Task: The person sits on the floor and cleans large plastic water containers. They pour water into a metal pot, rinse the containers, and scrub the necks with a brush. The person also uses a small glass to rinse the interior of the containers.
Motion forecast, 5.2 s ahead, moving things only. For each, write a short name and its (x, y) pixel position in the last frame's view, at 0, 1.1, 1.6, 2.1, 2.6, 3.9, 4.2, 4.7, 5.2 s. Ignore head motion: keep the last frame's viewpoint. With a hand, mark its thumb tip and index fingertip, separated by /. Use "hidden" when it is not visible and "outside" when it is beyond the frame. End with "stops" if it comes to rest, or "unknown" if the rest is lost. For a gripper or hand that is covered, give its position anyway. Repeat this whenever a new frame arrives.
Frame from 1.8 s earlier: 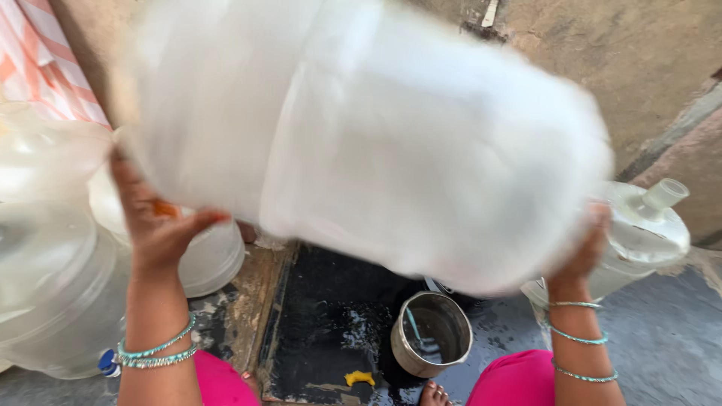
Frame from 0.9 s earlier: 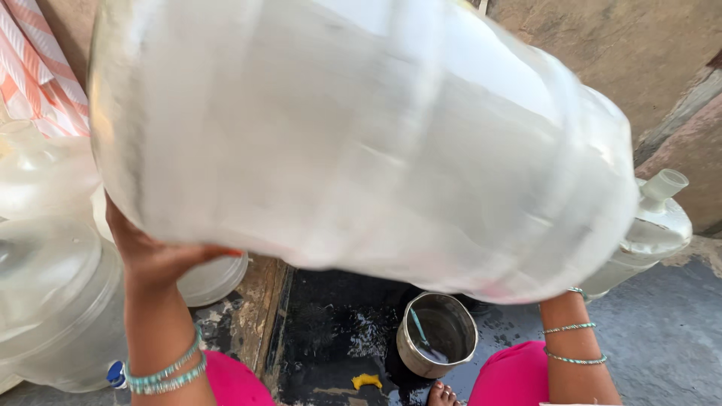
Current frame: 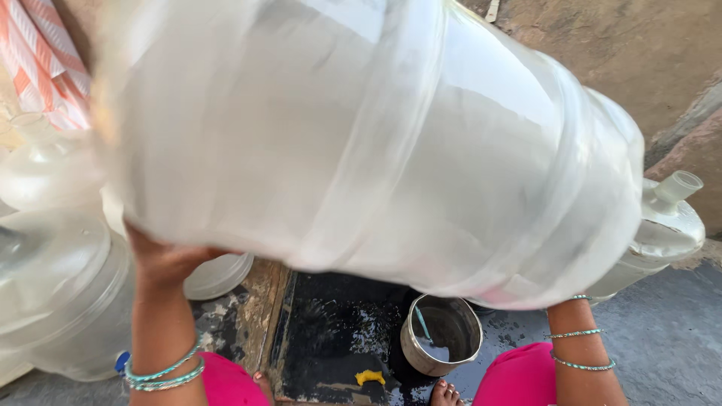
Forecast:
large clear plastic water jug: (361, 147) (346, 228) (358, 136) (341, 264) (332, 204) (382, 162) (398, 239) (355, 156) (313, 165)
left hand: (238, 253)/(180, 166) (271, 210)/(230, 198) (233, 231)/(146, 150) (268, 217)/(233, 225) (251, 203)/(212, 175) (243, 213)/(233, 184) (280, 240)/(283, 246) (250, 204)/(199, 149) (210, 200)/(160, 153)
right hand: (578, 214)/(556, 211) (491, 245)/(477, 264) (551, 212)/(539, 207) (480, 247)/(473, 276) (490, 224)/(475, 249) unknown

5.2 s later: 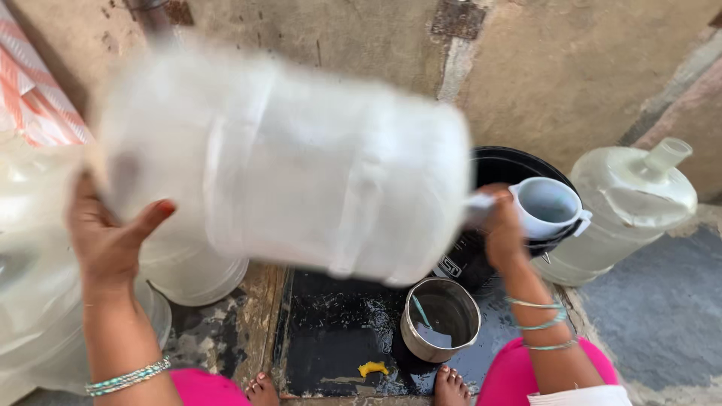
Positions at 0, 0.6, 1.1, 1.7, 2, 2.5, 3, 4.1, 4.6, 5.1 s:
large clear plastic water jug: (288, 169) (328, 276) (340, 138) (306, 130) (335, 166) (306, 145) (331, 235) (440, 120) (405, 143) (364, 130)
left hand: (184, 214)/(131, 173) (251, 229)/(209, 240) (215, 235)/(148, 163) (184, 222)/(121, 164) (231, 227)/(188, 181) (196, 217)/(141, 165) (253, 230)/(214, 209) unknown
right hand: (499, 203)/(484, 202) (465, 239)/(459, 249) (525, 195)/(506, 201) (527, 195)/(502, 193) (502, 214)/(485, 226) (509, 193)/(490, 192) (468, 252)/(460, 256) (408, 262)/(400, 261) (390, 242)/(383, 239) (377, 228)/(371, 226)

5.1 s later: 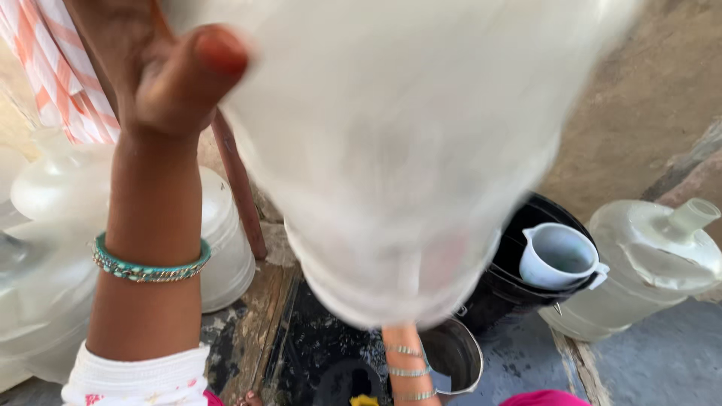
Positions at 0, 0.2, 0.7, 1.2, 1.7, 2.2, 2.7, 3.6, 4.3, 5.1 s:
large clear plastic water jug: (395, 147) (442, 164) (439, 178) (422, 211) (420, 201) (435, 193) (521, 187) (429, 180) (370, 223) (345, 251)
left hand: (297, 64)/outside (285, 74)/(247, 7) (410, 318)/(404, 296) (431, 306)/(425, 289) (427, 298)/(423, 282) (429, 331)/(424, 306) (445, 307)/(443, 288) (444, 280)/(442, 266) (410, 179)/(437, 177) (316, 208)/(377, 198)
right hand: (392, 246)/(386, 243) (393, 266)/(387, 261) (416, 278)/(411, 274) (433, 298)/(436, 294) (413, 321)/(425, 310) (438, 313)/(422, 302) (444, 286)/(434, 278) (456, 297)/(450, 292) (428, 323)/(428, 315) (454, 299)/(430, 293)

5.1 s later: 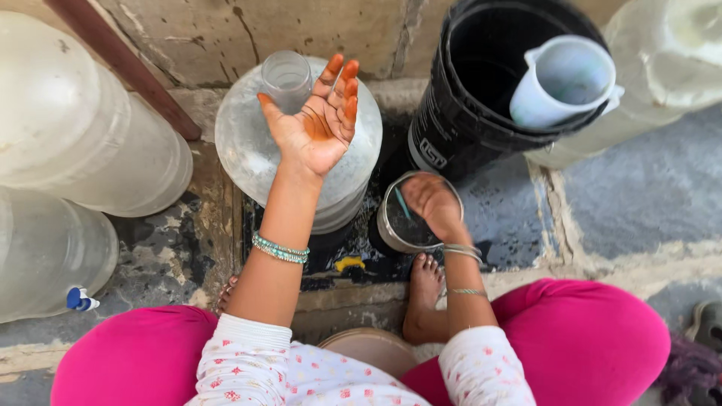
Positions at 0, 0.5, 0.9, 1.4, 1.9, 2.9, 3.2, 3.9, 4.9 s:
large clear plastic water jug: (296, 147) (296, 147) (296, 147) (296, 147) (296, 147) (296, 147) (296, 147) (322, 170) (324, 170)
white plastic mug with spout: (564, 83) (564, 83) (564, 83) (564, 83) (572, 59) (526, 52) (504, 8) outside outside
left hand: (248, 85)/(336, 55) (438, 222)/(458, 194) (412, 224)/(419, 200) (408, 241)/(410, 224) (430, 222)/(425, 213) (361, 107)/(360, 102) (320, 63)/(274, 11) (341, 111)/(305, 69) (342, 117)/(299, 79)
right hand: (446, 177)/(417, 172) (524, 172)/(464, 128) (540, 175)/(485, 135) (529, 119)/(575, 101) (559, 79)/(564, 67) (500, 81)/(519, 75) (459, 64)/(486, 54) (394, 55)/(396, 50) (407, 9)/(419, 19)

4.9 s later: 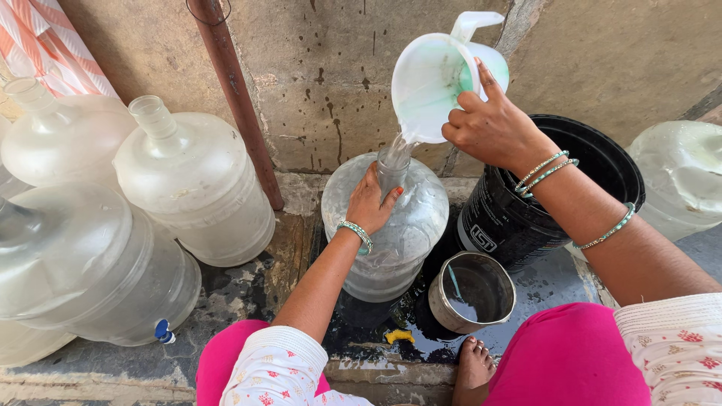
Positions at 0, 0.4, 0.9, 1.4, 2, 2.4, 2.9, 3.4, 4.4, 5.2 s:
large clear plastic water jug: (384, 228) (382, 226) (382, 224) (384, 219) (380, 219) (405, 205) (398, 155) (401, 134) (371, 185) (363, 183)
white plastic mug with spout: (442, 86) (439, 71) (421, 97) (648, 162) (606, 180) stops
left hand: (401, 190)/(371, 161) (401, 189)/(372, 161) (399, 190)/(372, 161) (394, 193)/(368, 161) (287, 232)/(295, 231) (316, 264)/(321, 259) (311, 250)/(310, 236) (211, 154)/(240, 138) (300, 143)/(247, 143) (293, 176)/(255, 130)
right hand: (459, 124)/(467, 130) (459, 112)/(467, 117) (446, 143)/(454, 146) (600, 165)/(613, 165) (361, 178)/(388, 158) (449, 108)/(453, 95) (432, 78)/(441, 36) (609, 144)/(577, 159) (513, 200)/(492, 220) (504, 209)/(489, 223)

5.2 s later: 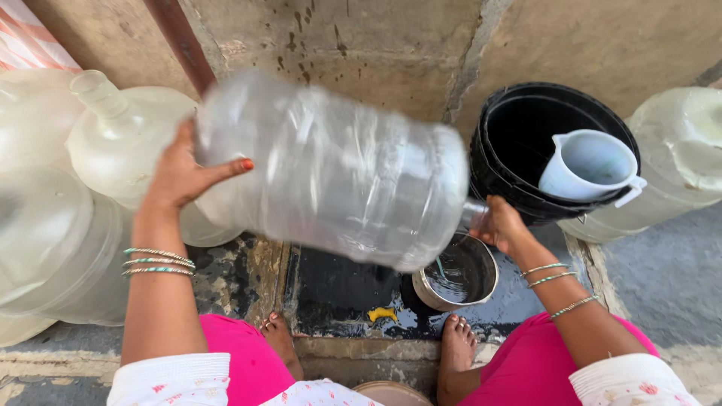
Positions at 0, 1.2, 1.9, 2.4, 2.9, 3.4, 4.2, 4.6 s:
large clear plastic water jug: (333, 175) (323, 89) (328, 205) (317, 112) (299, 159) (321, 137) (330, 110) (314, 211)
left hand: (247, 171)/(206, 119) (176, 117)/(112, 57) (247, 169)/(193, 162) (203, 170)/(108, 68) (203, 137)/(129, 116) (219, 155)/(163, 92) (200, 161)/(96, 69) (229, 157)/(187, 164)
right hand: (491, 200)/(475, 215) (565, 135)/(543, 131) (493, 182)/(481, 203) (511, 160)/(484, 163) (475, 177)/(457, 188) (488, 189)/(465, 188) (523, 164)/(505, 156) (463, 209)/(452, 217)

